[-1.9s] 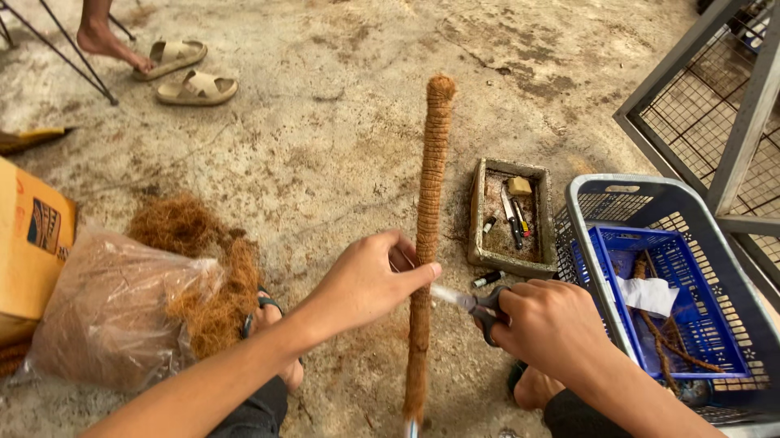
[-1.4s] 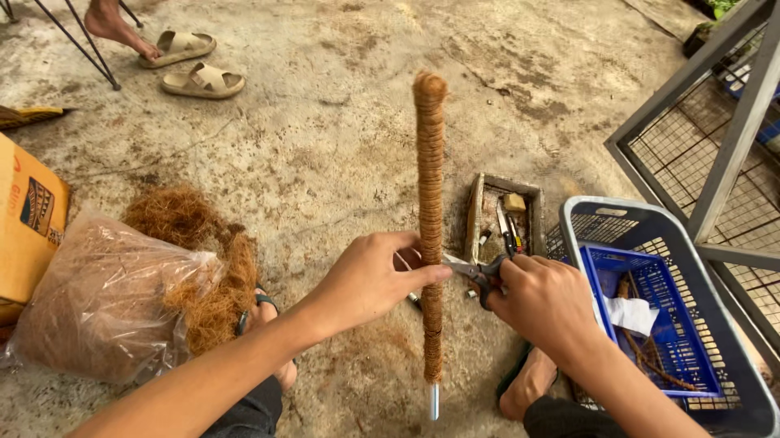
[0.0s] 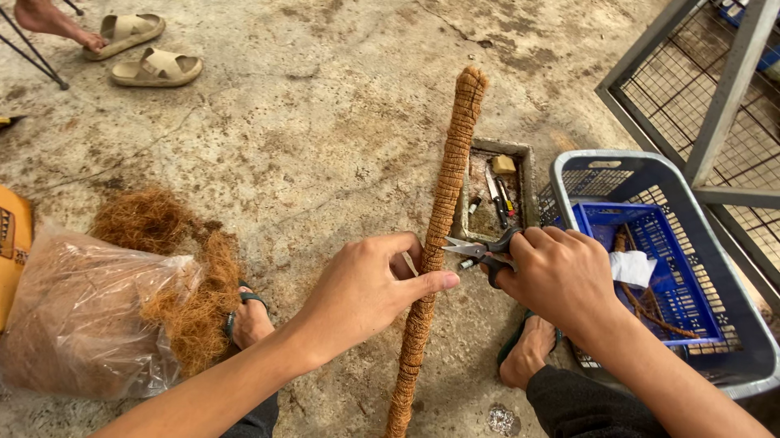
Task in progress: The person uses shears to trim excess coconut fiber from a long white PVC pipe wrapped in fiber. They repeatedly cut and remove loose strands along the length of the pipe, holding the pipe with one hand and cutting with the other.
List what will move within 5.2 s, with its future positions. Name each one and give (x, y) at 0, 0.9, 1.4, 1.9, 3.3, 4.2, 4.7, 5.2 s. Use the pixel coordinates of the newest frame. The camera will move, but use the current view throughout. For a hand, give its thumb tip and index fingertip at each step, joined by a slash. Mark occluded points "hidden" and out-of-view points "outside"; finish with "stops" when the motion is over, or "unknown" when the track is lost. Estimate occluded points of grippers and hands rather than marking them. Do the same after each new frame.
coconut fiber-wrapped white PVC pipe: (434, 249) (401, 242) (365, 194) (508, 268) (444, 281) (441, 281) (404, 282) (414, 283)
black-handled scissors: (490, 253) (506, 258) (518, 248) (603, 250) (518, 246) (518, 247) (474, 245) (503, 258)
left hand: (449, 283)/(421, 285) (380, 207)/(391, 220) (380, 202)/(384, 207) (447, 336)/(469, 296) (459, 269)/(466, 271) (459, 260)/(462, 272) (418, 259)/(414, 262) (398, 270)/(400, 263)
right hand: (502, 265)/(530, 264) (478, 271)/(501, 292) (474, 258)/(462, 280) (539, 247)/(537, 305) (488, 242)/(535, 222) (489, 243)/(544, 244) (492, 257)/(517, 254) (464, 277)/(471, 258)

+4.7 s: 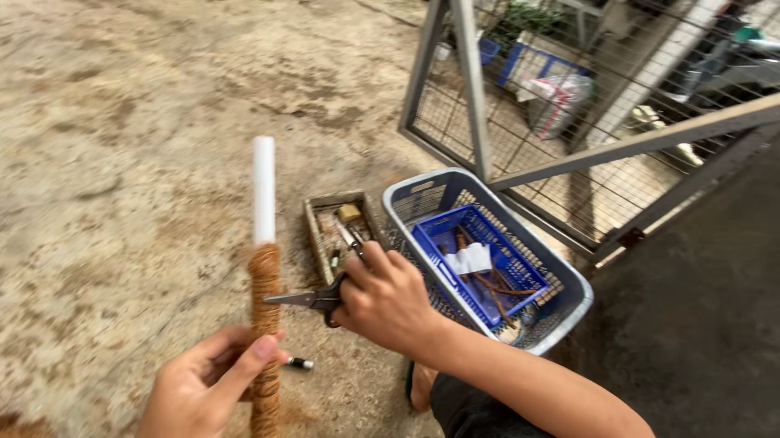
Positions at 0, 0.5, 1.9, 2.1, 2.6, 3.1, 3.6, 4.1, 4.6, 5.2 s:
coconut fiber-wrapped white PVC pipe: (264, 365) (277, 361) (287, 348) (282, 357) (289, 363) (284, 363) (285, 363) (277, 347) (276, 353) (284, 345)
black-handled scissors: (322, 299) (329, 309) (361, 297) (351, 288) (346, 299) (351, 299) (343, 303) (350, 301) (338, 299) (360, 297)
left hand: (268, 337)/(273, 338) (270, 349)/(274, 339) (286, 336)/(301, 307) (281, 336)/(305, 313) (288, 348)/(317, 323) (282, 342)/(311, 316) (284, 342)/(310, 320) (285, 328)/(297, 297) (291, 321)/(300, 291) (303, 312)/(310, 286)
right hand: (343, 303)/(361, 292) (291, 345)/(305, 320) (331, 337)/(339, 316) (328, 313)/(353, 282) (332, 308)/(351, 287) (329, 306)/(368, 298) (321, 318)/(359, 291) (324, 323)/(368, 302) (319, 315)/(354, 301) (336, 303)/(353, 293)

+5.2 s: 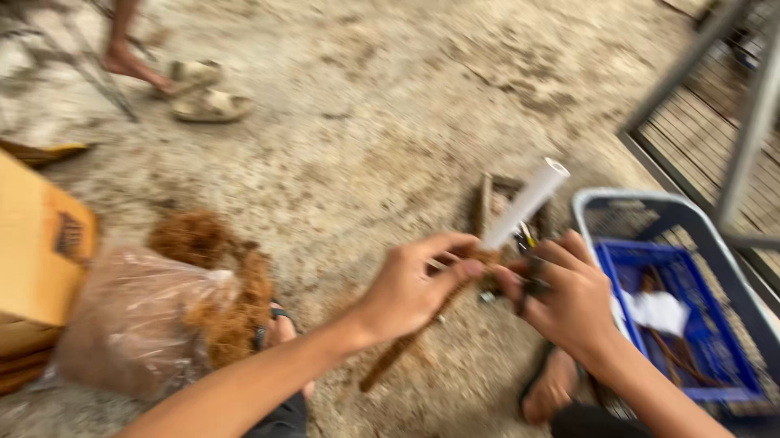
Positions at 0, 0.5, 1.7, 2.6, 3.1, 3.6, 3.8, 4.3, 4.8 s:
coconut fiber-wrapped white PVC pipe: (451, 290) (466, 324) (420, 217) (464, 226) (470, 231) (461, 222) (460, 225) (467, 234) (466, 234)
black-handled scissors: (526, 280) (587, 261) (494, 302) (501, 289) (505, 291) (502, 297) (505, 296) (502, 300) (499, 301)
left hand: (480, 269)/(487, 250) (480, 300)/(476, 266) (424, 236)/(439, 216) (455, 266)/(475, 255) (456, 267)/(475, 259) (452, 258)/(471, 250) (452, 259)/(470, 246) (460, 265)/(469, 244) (459, 263)/(473, 242)
right hand: (503, 275)/(519, 274) (538, 257)/(533, 253) (472, 321)/(504, 294) (524, 284)/(541, 288) (513, 277)/(554, 294) (505, 295)/(541, 302) (505, 293)/(546, 299) (509, 304)/(542, 302) (511, 309)/(533, 300)

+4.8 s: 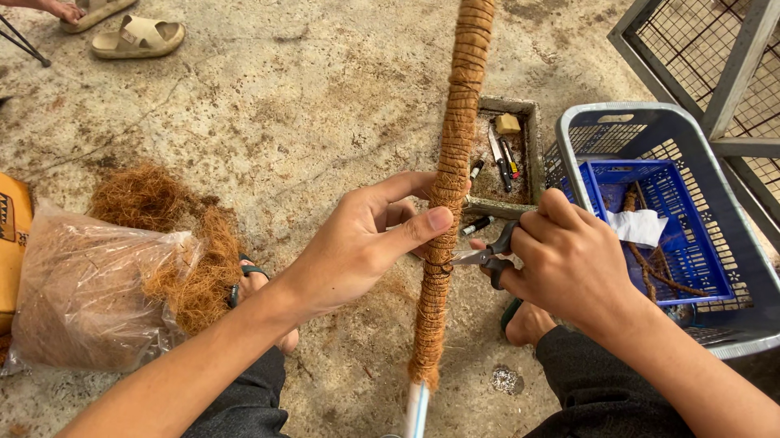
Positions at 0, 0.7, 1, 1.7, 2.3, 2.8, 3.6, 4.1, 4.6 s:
coconut fiber-wrapped white PVC pipe: (451, 185) (436, 172) (437, 177) (441, 180) (432, 169) (434, 170) (463, 170) (478, 165) (478, 158)
black-handled scissors: (491, 255) (487, 254) (488, 259) (486, 256) (495, 239) (494, 231) (499, 226) (501, 223) (506, 219)
left hand: (443, 222)/(460, 193) (440, 209)/(439, 183) (445, 212)/(445, 190) (446, 222)/(431, 184) (432, 219)/(440, 188) (415, 195)/(435, 185) (437, 221)/(446, 178) (449, 229)/(460, 186) (448, 225)/(456, 181)
right hand: (505, 263)/(530, 253) (504, 265)/(531, 262) (507, 268)/(531, 261) (518, 264)/(547, 256) (510, 253)/(530, 255) (512, 253)/(530, 248) (509, 243)/(538, 238) (505, 245)/(536, 232) (509, 236)/(543, 236)

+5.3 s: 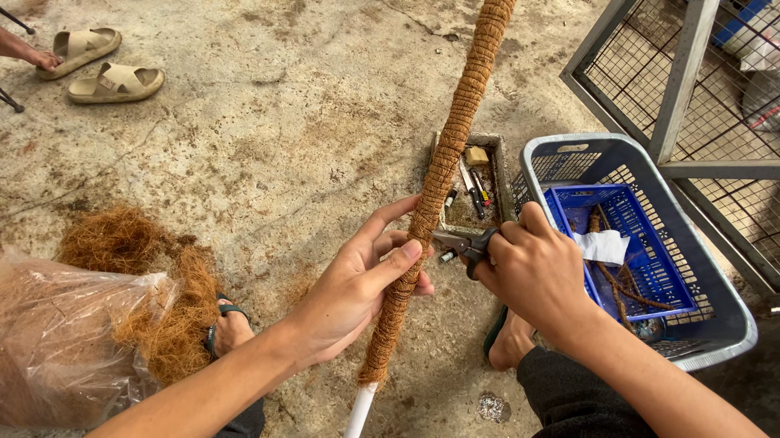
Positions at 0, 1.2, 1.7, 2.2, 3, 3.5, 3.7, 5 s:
coconut fiber-wrapped white PVC pipe: (439, 185) (430, 188) (434, 192) (429, 195) (435, 208) (415, 209) (425, 206) (419, 209)
left hand: (413, 251)/(421, 205) (412, 247)/(419, 201) (417, 252)/(421, 205) (417, 253)/(418, 201) (428, 260)/(421, 238) (419, 247)/(404, 219) (412, 246)/(408, 223) (406, 250)/(398, 231)
right hand: (482, 261)/(503, 256) (457, 272)/(499, 284) (463, 268)/(499, 265) (479, 274)/(514, 274) (483, 267)/(515, 262) (462, 261)/(512, 267) (458, 262)/(506, 262) (465, 273)/(512, 268)

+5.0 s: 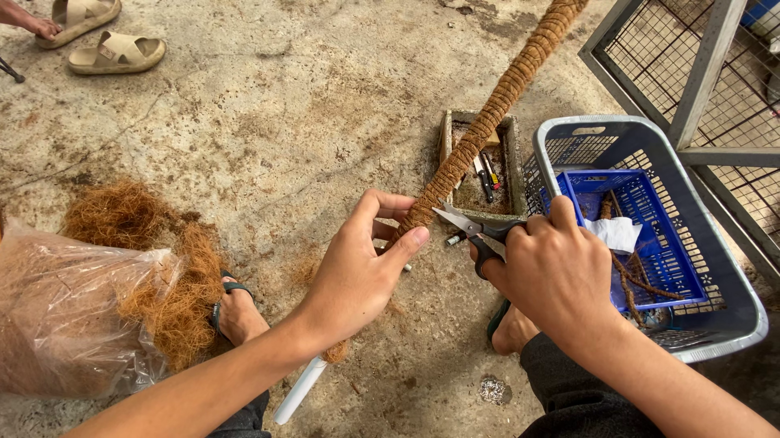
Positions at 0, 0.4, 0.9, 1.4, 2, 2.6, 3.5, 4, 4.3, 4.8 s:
black-handled scissors: (480, 231) (478, 233) (477, 236) (495, 254) (489, 242) (479, 230) (476, 229) (477, 229) (481, 225) (494, 214)
right hand: (479, 261)/(528, 258) (495, 261)/(529, 256) (495, 265)/(529, 261) (464, 271)/(477, 254) (471, 268)/(503, 255) (488, 261)/(511, 232) (491, 264)/(520, 241) (489, 264)/(523, 248) (494, 257)/(529, 247) (487, 238)/(535, 235)

